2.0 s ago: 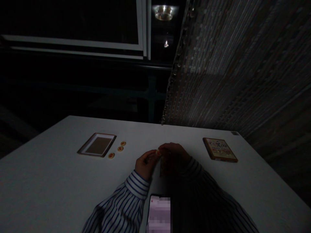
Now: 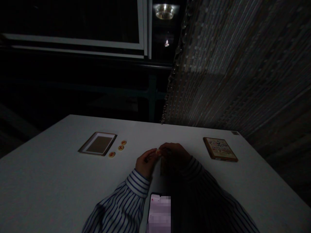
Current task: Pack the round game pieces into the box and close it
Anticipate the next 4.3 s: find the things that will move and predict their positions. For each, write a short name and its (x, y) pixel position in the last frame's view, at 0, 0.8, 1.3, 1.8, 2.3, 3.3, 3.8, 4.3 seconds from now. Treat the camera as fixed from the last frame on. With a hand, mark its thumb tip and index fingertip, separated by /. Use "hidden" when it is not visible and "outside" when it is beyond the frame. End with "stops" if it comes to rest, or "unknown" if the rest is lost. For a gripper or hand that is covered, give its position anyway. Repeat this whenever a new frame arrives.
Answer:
round wooden game piece: (158, 152) (159, 153) (158, 156) (158, 154) (158, 154) (166, 148) (166, 149) (166, 151)
right hand: (161, 151)/(159, 151) (161, 152)/(159, 153) (161, 157)/(159, 154) (157, 155)/(160, 157) (157, 156)/(161, 156) (167, 151)/(166, 147) (168, 151)/(166, 147) (166, 151)/(168, 152)

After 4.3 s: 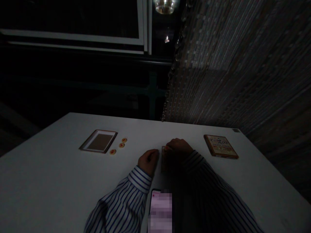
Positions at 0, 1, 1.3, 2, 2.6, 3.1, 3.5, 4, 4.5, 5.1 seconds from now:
left hand: (157, 153)/(158, 151) (157, 153)/(157, 151) (157, 153)/(158, 151) (157, 153)/(158, 152) (158, 153)/(158, 152) (157, 153)/(157, 151) (157, 153)/(157, 151) (155, 153)/(154, 153) (132, 147)/(132, 147) (122, 146)/(121, 140)
right hand: (166, 148)/(169, 149) (167, 149)/(169, 150) (166, 149)/(168, 150) (167, 150)/(167, 150) (168, 149)/(168, 149) (180, 137)/(179, 137) (183, 137)/(181, 136) (179, 139)/(176, 138) (161, 140)/(159, 141) (140, 138)/(138, 140)

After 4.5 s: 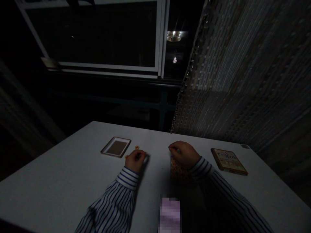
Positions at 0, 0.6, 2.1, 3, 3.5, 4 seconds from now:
round wooden game piece: (136, 150) (137, 148) (137, 149) (152, 153) (162, 155) (170, 156)
left hand: (145, 153)/(145, 154) (135, 152)/(134, 147) (138, 151)/(136, 144) (153, 156)/(150, 148) (163, 158)/(161, 151) (171, 159)/(170, 152)
right hand: (171, 149)/(169, 149) (152, 146)/(150, 148) (154, 148)/(151, 150) (167, 151)/(163, 152) (174, 156)/(172, 156) (176, 157)/(174, 156)

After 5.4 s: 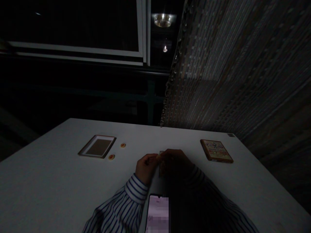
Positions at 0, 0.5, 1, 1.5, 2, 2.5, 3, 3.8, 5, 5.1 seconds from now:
round wooden game piece: (160, 157) (159, 158) (159, 158) (158, 156) (160, 153) (166, 147) (171, 147) (171, 153) hidden hidden
left hand: (161, 159)/(159, 157) (158, 157)/(158, 155) (158, 158)/(158, 156) (156, 156)/(156, 154) (155, 156)/(155, 154) (156, 157)/(155, 156) stops
right hand: (162, 159)/(161, 158) (161, 158)/(160, 157) (162, 158)/(160, 158) (158, 160)/(159, 161) (160, 158)/(160, 154) (167, 151)/(166, 145) (171, 149)/(170, 146) (171, 155)/(171, 153) stops

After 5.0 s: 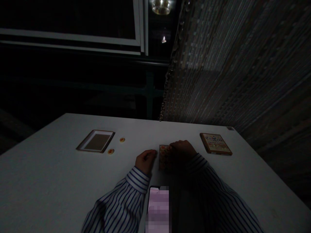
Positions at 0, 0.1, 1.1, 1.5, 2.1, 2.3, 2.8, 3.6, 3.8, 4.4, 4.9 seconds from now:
left hand: (155, 152)/(156, 152) (155, 152)/(156, 152) (155, 152)/(156, 152) (155, 152)/(156, 152) (155, 153)/(156, 152) (156, 153)/(156, 152) (155, 153)/(156, 152) (156, 153)/(156, 152) (156, 153)/(155, 152) (156, 153)/(156, 153) (145, 149)/(143, 153)
right hand: (172, 150)/(171, 147) (171, 149)/(171, 147) (171, 149)/(172, 149) (170, 150)/(172, 150) (170, 151)/(172, 151) (170, 150)/(172, 151) (170, 149)/(171, 149) (176, 139)/(174, 138) (176, 139)/(174, 138) (176, 139)/(173, 139) (163, 142)/(164, 143)

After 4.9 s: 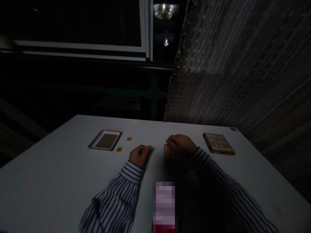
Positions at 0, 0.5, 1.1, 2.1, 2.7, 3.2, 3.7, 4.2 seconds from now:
round wooden game piece: (129, 139) hidden hidden (132, 135) (141, 133) (151, 138) (160, 142) (165, 144)
left hand: (151, 147)/(149, 152) (136, 145)/(135, 140) (131, 139)/(130, 136) (133, 136)/(132, 130) (141, 135)/(139, 129) (152, 140)/(150, 134) (160, 145)/(159, 139) (166, 146)/(164, 140)
right hand: (168, 141)/(168, 142) (155, 142)/(153, 138) (148, 142)/(148, 140) (150, 142)/(148, 139) (158, 141)/(155, 136) (167, 144)/(164, 139) (172, 145)/(169, 140) (176, 144)/(172, 141)

